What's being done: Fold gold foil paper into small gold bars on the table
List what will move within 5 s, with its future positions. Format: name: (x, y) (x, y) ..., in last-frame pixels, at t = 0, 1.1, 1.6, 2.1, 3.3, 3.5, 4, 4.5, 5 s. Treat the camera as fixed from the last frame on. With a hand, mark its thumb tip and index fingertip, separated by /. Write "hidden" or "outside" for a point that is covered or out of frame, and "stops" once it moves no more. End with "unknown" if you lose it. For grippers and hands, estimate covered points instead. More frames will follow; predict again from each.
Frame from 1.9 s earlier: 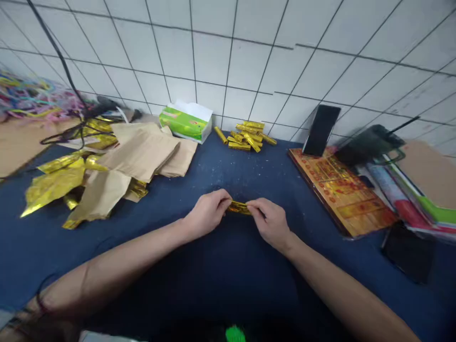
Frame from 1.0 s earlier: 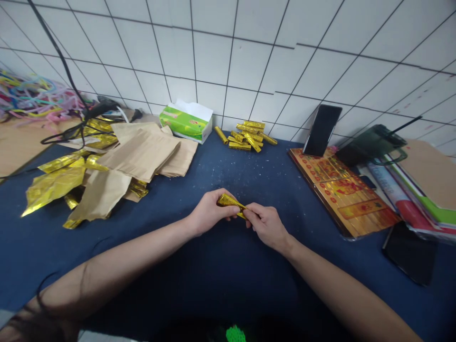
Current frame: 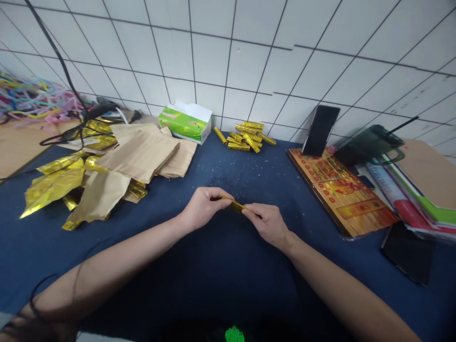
folded gold foil paper strip: (234, 204) (237, 208) (237, 208) (238, 206) (235, 211) (236, 211) (237, 211) (238, 211) (242, 220)
left hand: (232, 201)/(234, 201) (230, 223)/(233, 219) (229, 226)/(237, 217) (230, 232)/(235, 219) (233, 241)/(228, 211) (234, 244)/(229, 211) (236, 247)/(235, 213) (246, 258)/(239, 212) (242, 277)/(247, 219)
right hand: (245, 210)/(240, 213) (245, 207)/(241, 200) (247, 208)/(241, 200) (228, 248)/(229, 213) (240, 245)/(241, 219) (239, 245)/(241, 219) (240, 240)/(240, 217) (240, 241)/(240, 218) (240, 266)/(238, 240)

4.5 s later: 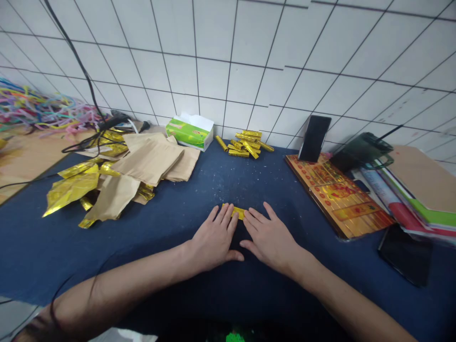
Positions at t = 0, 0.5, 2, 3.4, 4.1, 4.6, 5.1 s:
folded gold foil paper strip: (238, 213) (242, 221) (239, 219) (239, 221) (239, 220) (248, 218) (242, 213)
left hand: (245, 258)/(239, 214) (242, 274)/(247, 220) (253, 288)/(254, 235) (256, 302)/(257, 244) (257, 302)/(257, 244) (255, 280)/(256, 243) (235, 214)/(237, 209)
right hand: (240, 241)/(240, 220) (239, 264)/(238, 240) (244, 229)/(235, 208) (238, 205)/(240, 186) (237, 207)/(233, 198) (248, 205)/(250, 207) (254, 219)/(248, 219)

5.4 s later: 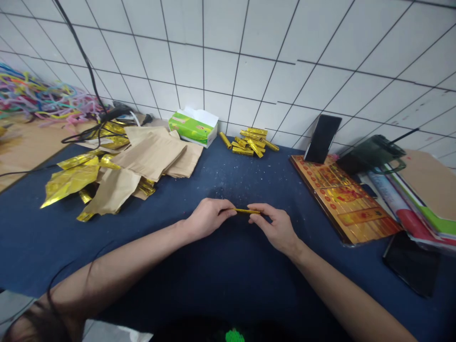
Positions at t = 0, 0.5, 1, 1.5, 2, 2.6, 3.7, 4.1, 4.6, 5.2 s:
left hand: (234, 211)/(237, 214) (234, 208)/(235, 216) (231, 211)/(233, 211) (227, 226)/(229, 223) (236, 238)/(239, 217) (238, 242)/(242, 217) (245, 241)/(249, 211) (245, 242)/(247, 213) (244, 243)/(248, 211) (250, 243)/(254, 217)
right hand: (252, 215)/(247, 208) (249, 214)/(241, 212) (250, 215)/(242, 211) (245, 226)/(241, 218) (243, 233)/(238, 219) (246, 212)/(244, 212) (254, 210)/(252, 209) (248, 213)/(237, 209) (247, 207)/(239, 199) (246, 202)/(238, 194)

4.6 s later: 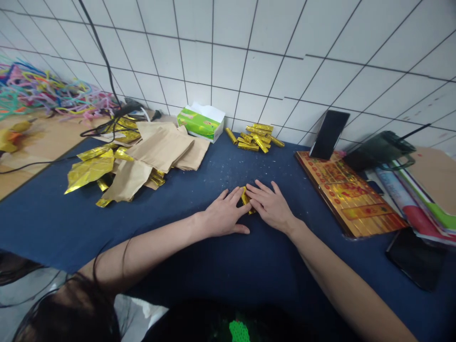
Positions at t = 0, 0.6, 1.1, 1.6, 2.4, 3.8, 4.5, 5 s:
left hand: (249, 232)/(253, 203) (254, 233)/(259, 209) (259, 237)/(261, 209) (257, 239)/(260, 219) (237, 209)/(249, 200) (244, 208)/(251, 195) (245, 216)/(244, 199) (249, 245)/(250, 215)
right hand: (252, 200)/(244, 192) (251, 194)/(244, 188) (250, 195)/(244, 188) (256, 192)/(253, 190) (250, 214)/(245, 217) (237, 237)/(240, 216) (251, 221)/(254, 210) (254, 222)/(255, 206)

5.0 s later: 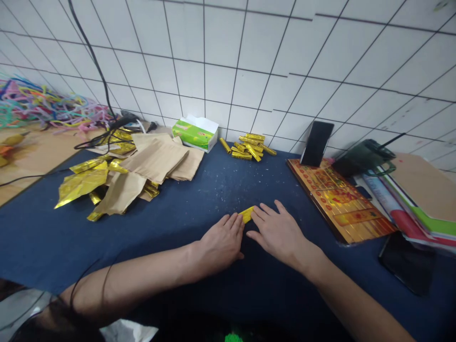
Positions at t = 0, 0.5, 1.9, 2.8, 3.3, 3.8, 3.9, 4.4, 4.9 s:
left hand: (244, 255)/(244, 223) (244, 254)/(244, 223) (236, 260)/(238, 227) (240, 242)/(235, 232) (237, 218)/(237, 219) (236, 208)/(237, 216) (236, 207)/(236, 215) (230, 200)/(232, 208) (229, 201)/(232, 207)
right hand: (247, 231)/(248, 214) (242, 234)/(244, 213) (238, 249)/(235, 222) (255, 217)/(247, 217) (252, 213)/(246, 216) (247, 213)/(244, 221) (246, 214)/(244, 221) (244, 219)/(244, 217) (245, 213)/(245, 220)

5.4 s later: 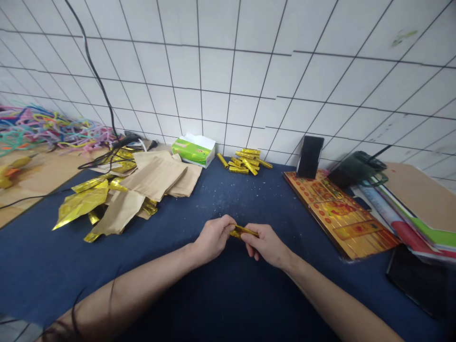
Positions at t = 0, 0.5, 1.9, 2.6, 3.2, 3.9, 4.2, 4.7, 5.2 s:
folded gold foil paper strip: (244, 232) (245, 236) (235, 226) (236, 227) (237, 238) (236, 231) (236, 223) (239, 225) (244, 224)
left hand: (232, 224)/(235, 231) (236, 234)/(238, 240) (241, 229)/(233, 229) (237, 226)/(232, 229) (241, 235)/(238, 240) (234, 218)/(230, 228) (232, 213)/(230, 223) (233, 213)/(232, 221) (232, 212)/(235, 220)
right hand: (240, 236)/(246, 244) (240, 246)/(243, 248) (240, 231)/(240, 242) (241, 233)/(241, 243) (238, 235)/(242, 249) (243, 232)/(247, 245) (243, 230)/(247, 241) (243, 231)/(250, 241) (246, 228)/(246, 232)

